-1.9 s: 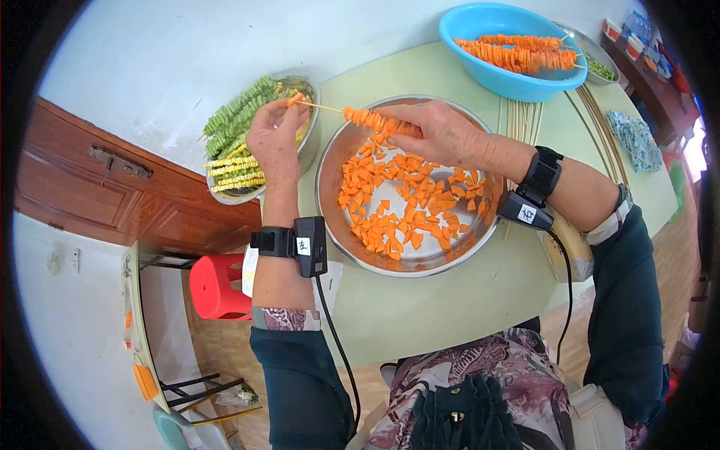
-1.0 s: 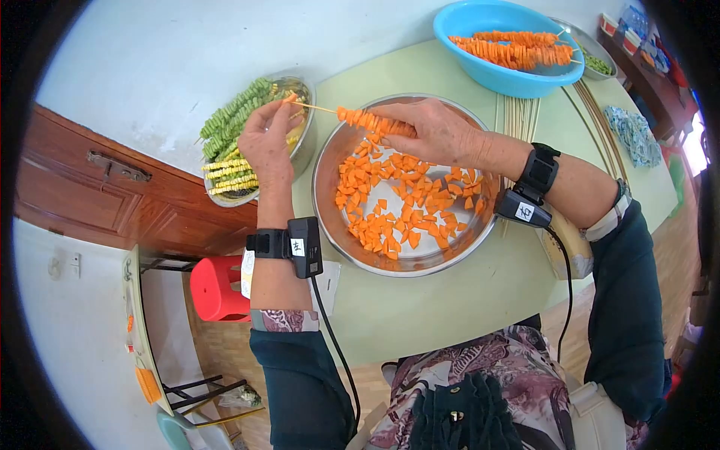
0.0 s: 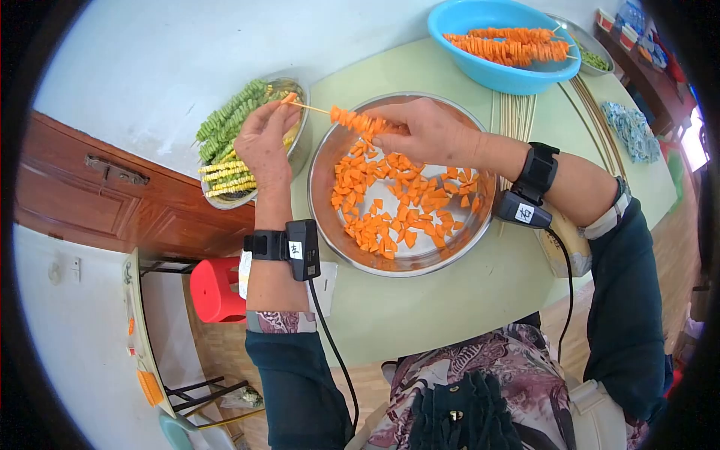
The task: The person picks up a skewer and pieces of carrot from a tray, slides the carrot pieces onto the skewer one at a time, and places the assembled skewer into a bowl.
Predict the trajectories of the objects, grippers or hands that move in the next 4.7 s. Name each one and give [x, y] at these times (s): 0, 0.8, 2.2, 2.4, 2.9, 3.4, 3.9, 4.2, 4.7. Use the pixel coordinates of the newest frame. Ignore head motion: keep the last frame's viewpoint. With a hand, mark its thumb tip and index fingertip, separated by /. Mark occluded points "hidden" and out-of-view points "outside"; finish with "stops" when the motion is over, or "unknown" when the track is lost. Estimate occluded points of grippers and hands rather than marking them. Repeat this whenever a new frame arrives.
wooden skewer with carrot pieces: [367, 124] [368, 114] [370, 104] [368, 102] [372, 93] [372, 96] [371, 97] stops
small carrot piece: [289, 99] [334, 100] [335, 91] [334, 89] [338, 80] [337, 82] [336, 85] stops
left hand: [282, 106]/[282, 100] [327, 108]/[326, 100] [363, 155]/[365, 146] [364, 153]/[366, 146] [372, 150]/[372, 127] [380, 190]/[384, 175] [371, 170]/[377, 163] [371, 177]/[379, 170] [394, 215]/[401, 201]
right hand: [377, 141]/[369, 129] [374, 129]/[370, 116] [380, 121]/[371, 100] [378, 120]/[369, 97] [381, 111]/[373, 89] [379, 114]/[370, 94] [378, 114]/[371, 92] stops

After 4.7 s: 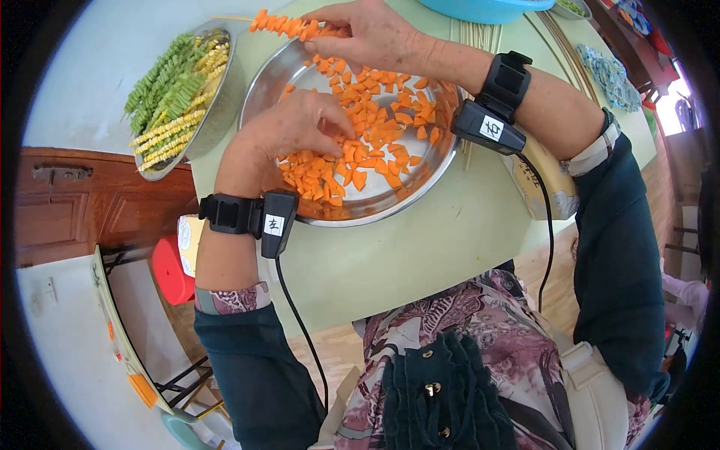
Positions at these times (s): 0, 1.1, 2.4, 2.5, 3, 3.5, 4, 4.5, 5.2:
wooden skewer with carrot pieces: [300, 28] [302, 27] [297, 48] [293, 54] [252, 62] [238, 60] [227, 61] [233, 64] [234, 62]
small carrot piece: [258, 20] [259, 19] [261, 36] [259, 39] [208, 37] hidden hidden hidden hidden
left hand: [338, 155]/[346, 138] [322, 147]/[333, 134] [275, 45]/[286, 48] [274, 44]/[288, 49] [223, 41]/[237, 38] [175, 51]/[187, 51] [170, 54]/[180, 53] [176, 49]/[188, 49] [182, 48]/[195, 46]
right hand: [307, 45]/[302, 25] [306, 45]/[303, 25] [309, 60]/[298, 37] [308, 69]/[295, 43] [346, 61]/[331, 42] [344, 135]/[324, 125] [356, 171]/[328, 171] [328, 74]/[327, 69] [383, 107]/[358, 89]

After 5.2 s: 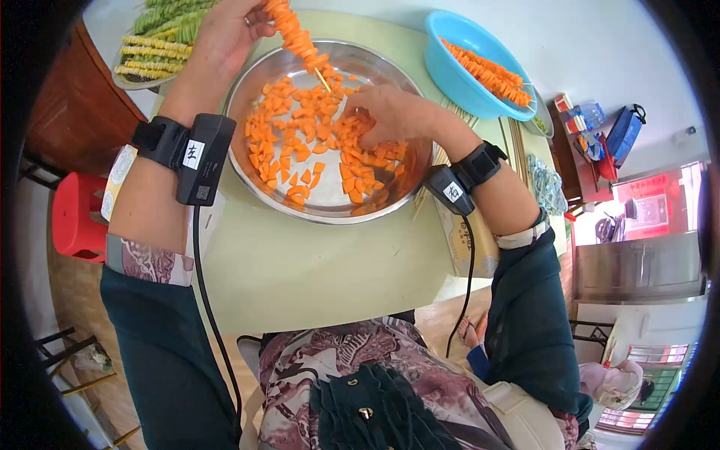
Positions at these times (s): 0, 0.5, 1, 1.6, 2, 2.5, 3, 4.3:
right hand: [368, 141]/[353, 116] [355, 108]/[358, 85] [352, 124]/[346, 108] [360, 78]/[354, 72] [359, 141]/[356, 117] [355, 114]/[352, 108] [353, 104]/[346, 94] [343, 83]/[335, 78]

